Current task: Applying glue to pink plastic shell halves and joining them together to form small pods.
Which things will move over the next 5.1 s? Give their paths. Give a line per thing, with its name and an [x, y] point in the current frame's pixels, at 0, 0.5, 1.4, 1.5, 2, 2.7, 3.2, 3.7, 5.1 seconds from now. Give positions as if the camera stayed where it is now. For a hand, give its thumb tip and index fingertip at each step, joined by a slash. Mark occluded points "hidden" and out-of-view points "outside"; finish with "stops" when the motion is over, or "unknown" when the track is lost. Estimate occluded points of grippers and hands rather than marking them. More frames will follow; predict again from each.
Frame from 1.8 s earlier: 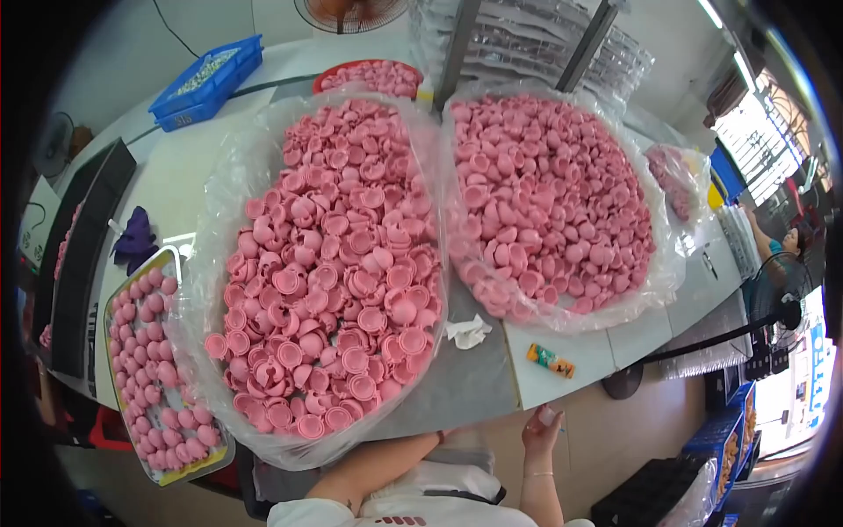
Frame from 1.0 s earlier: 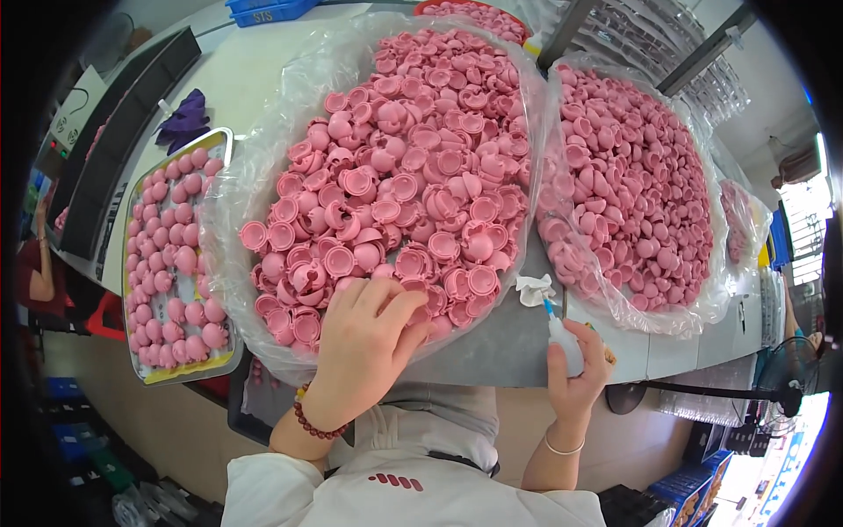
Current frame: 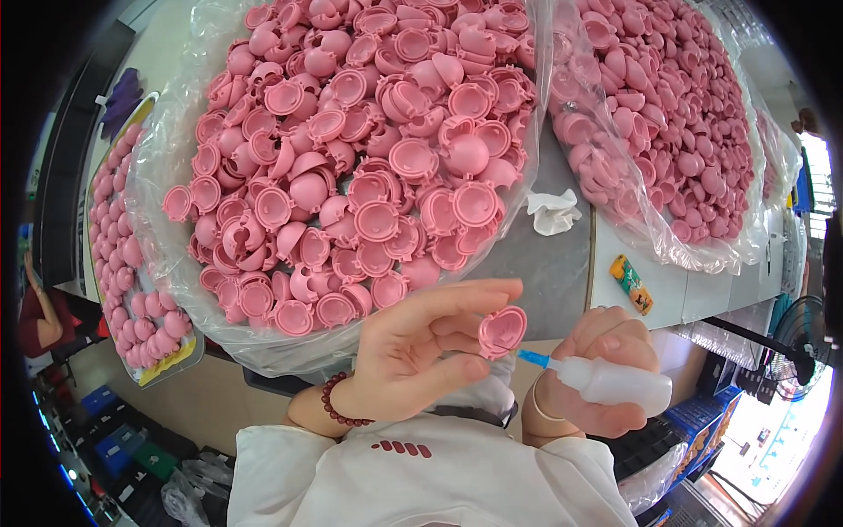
white glue bottle with blue nozzle: [614, 383] [604, 386] [611, 384] [607, 386] [686, 364] [723, 291] stops
pink rimmed shell half: [502, 331] [500, 333] [501, 341] [499, 341] [501, 359] [505, 371] [500, 364] [499, 345] [495, 377]
pink domed shell half: hidden hidden hidden hidden hidden hidden [596, 325] [540, 311] [491, 362]
left hand: [476, 359]/[494, 287] [479, 366]/[492, 299] [484, 382]/[496, 311] [484, 377]/[492, 311] [481, 378]/[499, 331] [494, 420]/[500, 343] [489, 410]/[496, 333] [490, 384]/[491, 310] [490, 413]/[509, 350]
right hand: [628, 444]/[595, 346] [623, 449]/[590, 343] [623, 450]/[609, 337] [620, 452]/[605, 339] [690, 397]/[714, 345] [740, 280]/[763, 288] [623, 329]/[626, 294] [545, 336]/[551, 293] [722, 293]/[734, 298]

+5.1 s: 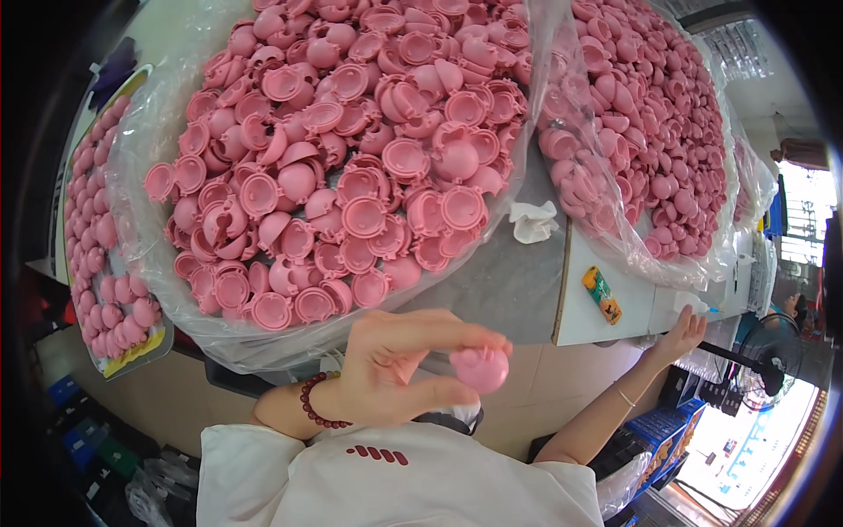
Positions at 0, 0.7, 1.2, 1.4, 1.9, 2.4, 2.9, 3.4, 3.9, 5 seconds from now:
white glue bottle with blue nozzle: [689, 304] [664, 320] [640, 352] [622, 396] [571, 414] [576, 408] [575, 402] [693, 327] [685, 309] [685, 309]
pink rimmed shell half: hidden [228, 221] [130, 306] [455, 371] [482, 349] [480, 349] [469, 346] [462, 361] [459, 385] [462, 392]
left hand: [476, 410]/[495, 348] [220, 237]/[225, 195] [158, 311]/[127, 263] [431, 402]/[457, 330] [467, 389]/[475, 316] [461, 377]/[479, 319] [458, 370]/[468, 324] [449, 390]/[455, 330] [427, 423]/[449, 346] [441, 437]/[449, 354]
right hand: [690, 310]/[702, 315] [666, 320]/[672, 297] [660, 371]/[648, 323] [645, 442]/[632, 364] [572, 479]/[565, 372] [574, 474]/[570, 361] [574, 467]/[572, 355] [688, 324]/[700, 325] [681, 326]/[687, 331] [627, 368]/[630, 352]

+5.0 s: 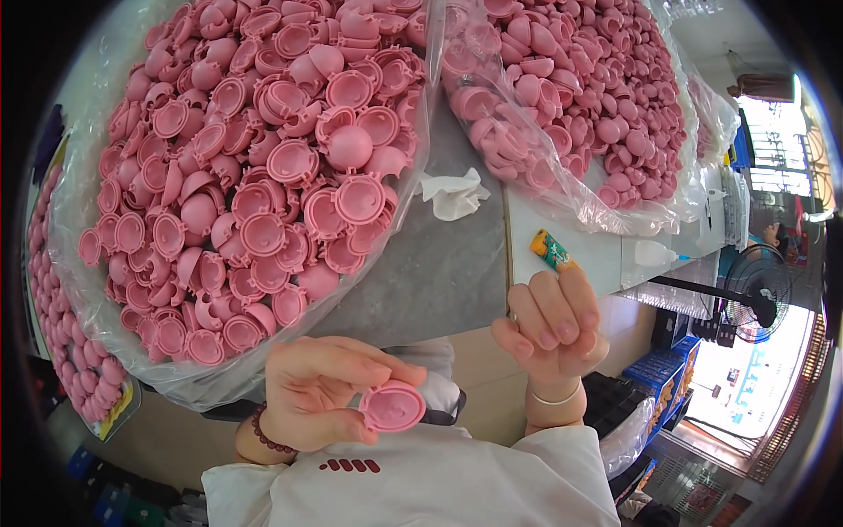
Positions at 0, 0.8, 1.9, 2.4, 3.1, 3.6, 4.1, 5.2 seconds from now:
white glue bottle with blue nozzle: [653, 254] [653, 254] [653, 254] [653, 254] [653, 254] [653, 254] [653, 254] [655, 274]
pink rimmed shell half: [391, 407] [391, 406] [376, 397] [363, 400] [396, 356] [415, 357] [429, 349] [343, 388]
pink domed shell half: hidden hidden hidden [433, 291] [438, 369] [430, 358] [435, 353] [343, 388]
left hand: [381, 456]/[367, 369] [382, 457]/[368, 374] [358, 433]/[354, 347] [352, 442]/[343, 354] [387, 391]/[367, 328] [404, 376]/[405, 329] [424, 387]/[422, 333] [288, 417]/[395, 348]
right hand: [588, 346]/[591, 324] [575, 343]/[577, 332] [589, 118]/[596, 99] [479, 277]/[483, 268] [434, 384]/[432, 341] [417, 374]/[438, 334] [418, 368]/[450, 340] [664, 265]/[663, 237]

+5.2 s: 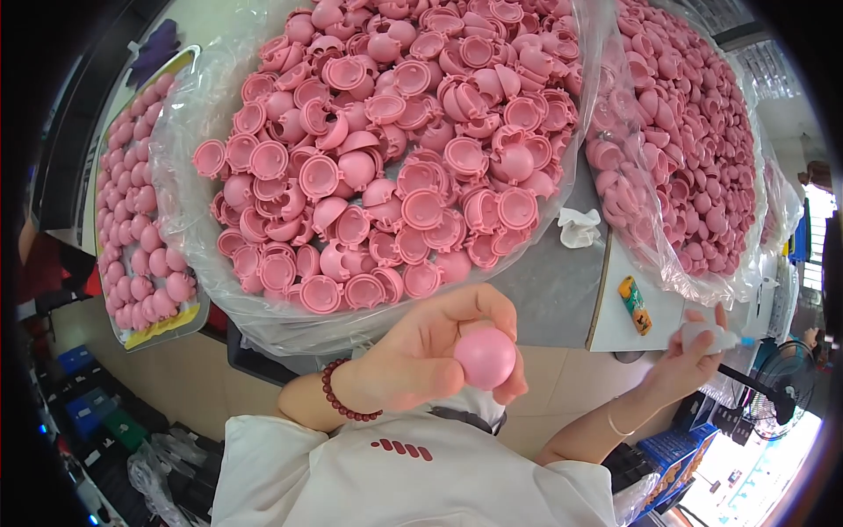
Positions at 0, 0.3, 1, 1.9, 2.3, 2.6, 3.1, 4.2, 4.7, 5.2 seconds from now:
white glue bottle with blue nozzle: [707, 339] [622, 305] [618, 332] [650, 394] [611, 409] [618, 407] [617, 395] hidden hidden [714, 309]
pink rimmed shell half: [485, 357] [447, 440] [226, 214] hidden hidden hidden hidden hidden hidden hidden
pink domed shell half: [485, 357] [447, 440] [226, 214] hidden hidden hidden hidden hidden hidden hidden
pink rimmed shell half: hidden hidden hidden [505, 351] [515, 342] [512, 345] [510, 353] [538, 367] [518, 369] [510, 343]
pink domed shell half: hidden hidden hidden hidden hidden hidden hidden hidden [706, 212] [558, 303]
left hand: [447, 368]/[523, 337] [420, 454]/[461, 388] [244, 228]/[214, 197] [509, 394]/[528, 334] [488, 372]/[500, 314] [484, 373]/[498, 317] [492, 392]/[493, 325] [511, 397]/[534, 333] [493, 400]/[512, 332] [494, 379]/[502, 307]
right hand: [717, 330]/[720, 308] [635, 321]/[632, 263] [629, 351]/[625, 291] [667, 444]/[657, 357] [605, 471]/[597, 376] [619, 467]/[604, 377] [623, 457]/[611, 352] [729, 274]/[751, 275] [703, 214]/[713, 209] [566, 321]/[575, 289]

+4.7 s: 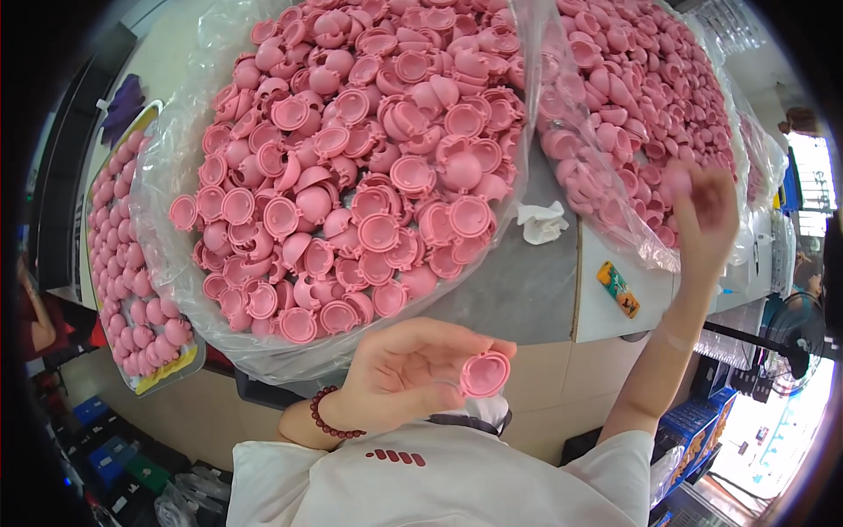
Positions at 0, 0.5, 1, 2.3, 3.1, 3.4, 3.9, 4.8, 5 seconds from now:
white glue bottle with blue nozzle: hidden [695, 283] [695, 283] [712, 296] [586, 379] [617, 402] [580, 414] [624, 411] [707, 321]
pink rimmed shell half: [485, 374] [476, 350] [484, 351] [132, 287] hidden hidden hidden hidden hidden
pink domed shell half: [677, 180] [531, 300] [499, 353] [132, 287] hidden hidden hidden hidden hidden
pink rimmed shell half: [298, 325] [298, 325] [298, 325] [298, 325] [471, 400] [479, 348] [485, 354] [473, 381] [470, 386]
left hand: [463, 408]/[475, 339] [465, 387]/[462, 316] [470, 372]/[484, 323] [142, 291]/[123, 273] [475, 421]/[470, 400] [474, 379]/[483, 343] [472, 384]/[478, 328] [474, 362]/[482, 331] [471, 391]/[469, 366]
right hand: [674, 183]/[684, 176] [543, 316]/[544, 284] [500, 349]/[510, 332] [716, 284]/[719, 281] [606, 419]/[583, 344] [644, 458]/[631, 367] [572, 485]/[567, 379] [636, 475]/[657, 383] [714, 331]/[725, 318]

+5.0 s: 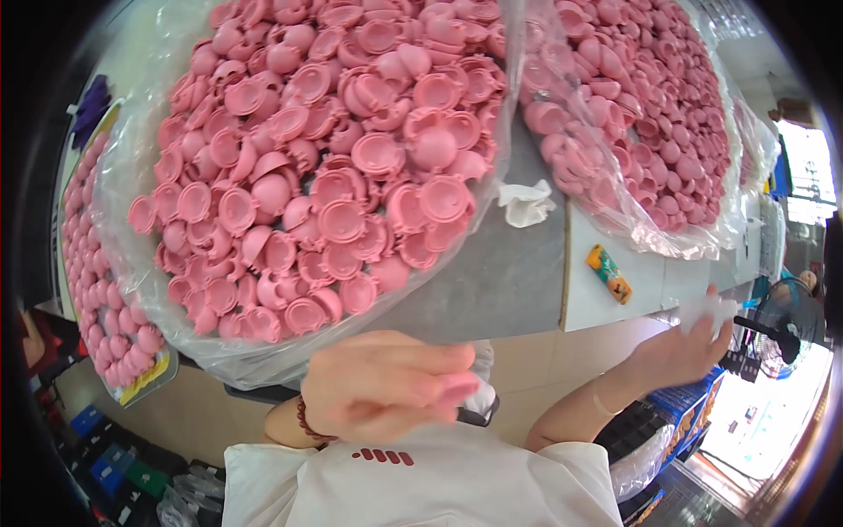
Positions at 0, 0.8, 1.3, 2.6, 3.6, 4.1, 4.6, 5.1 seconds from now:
white glue bottle with blue nozzle: [705, 314] [701, 298] [696, 283] [696, 283] [682, 311] [602, 397] [609, 369] [550, 432]
pink rimmed shell half: [456, 389] [459, 355] [463, 358] [478, 376] hidden hidden hidden hidden
pink domed shell half: hidden [667, 190] [518, 283] [468, 367] hidden hidden hidden hidden
pink rimmed shell half: hidden hidden hidden hidden [203, 313] [393, 337] [462, 340] [466, 347]
left hand: [457, 393]/[454, 373] [455, 400]/[451, 335] [450, 405]/[443, 321] [483, 412]/[482, 346] [215, 323]/[194, 309] [405, 351]/[394, 304] [457, 389]/[451, 309] [453, 388]/[446, 324]
right hand: [713, 325]/[724, 311] [657, 202]/[664, 190] [537, 295]/[535, 258] [570, 376]/[606, 361] [688, 305]/[690, 287] [609, 418]/[582, 356] [619, 397]/[631, 298] [549, 486]/[548, 371]

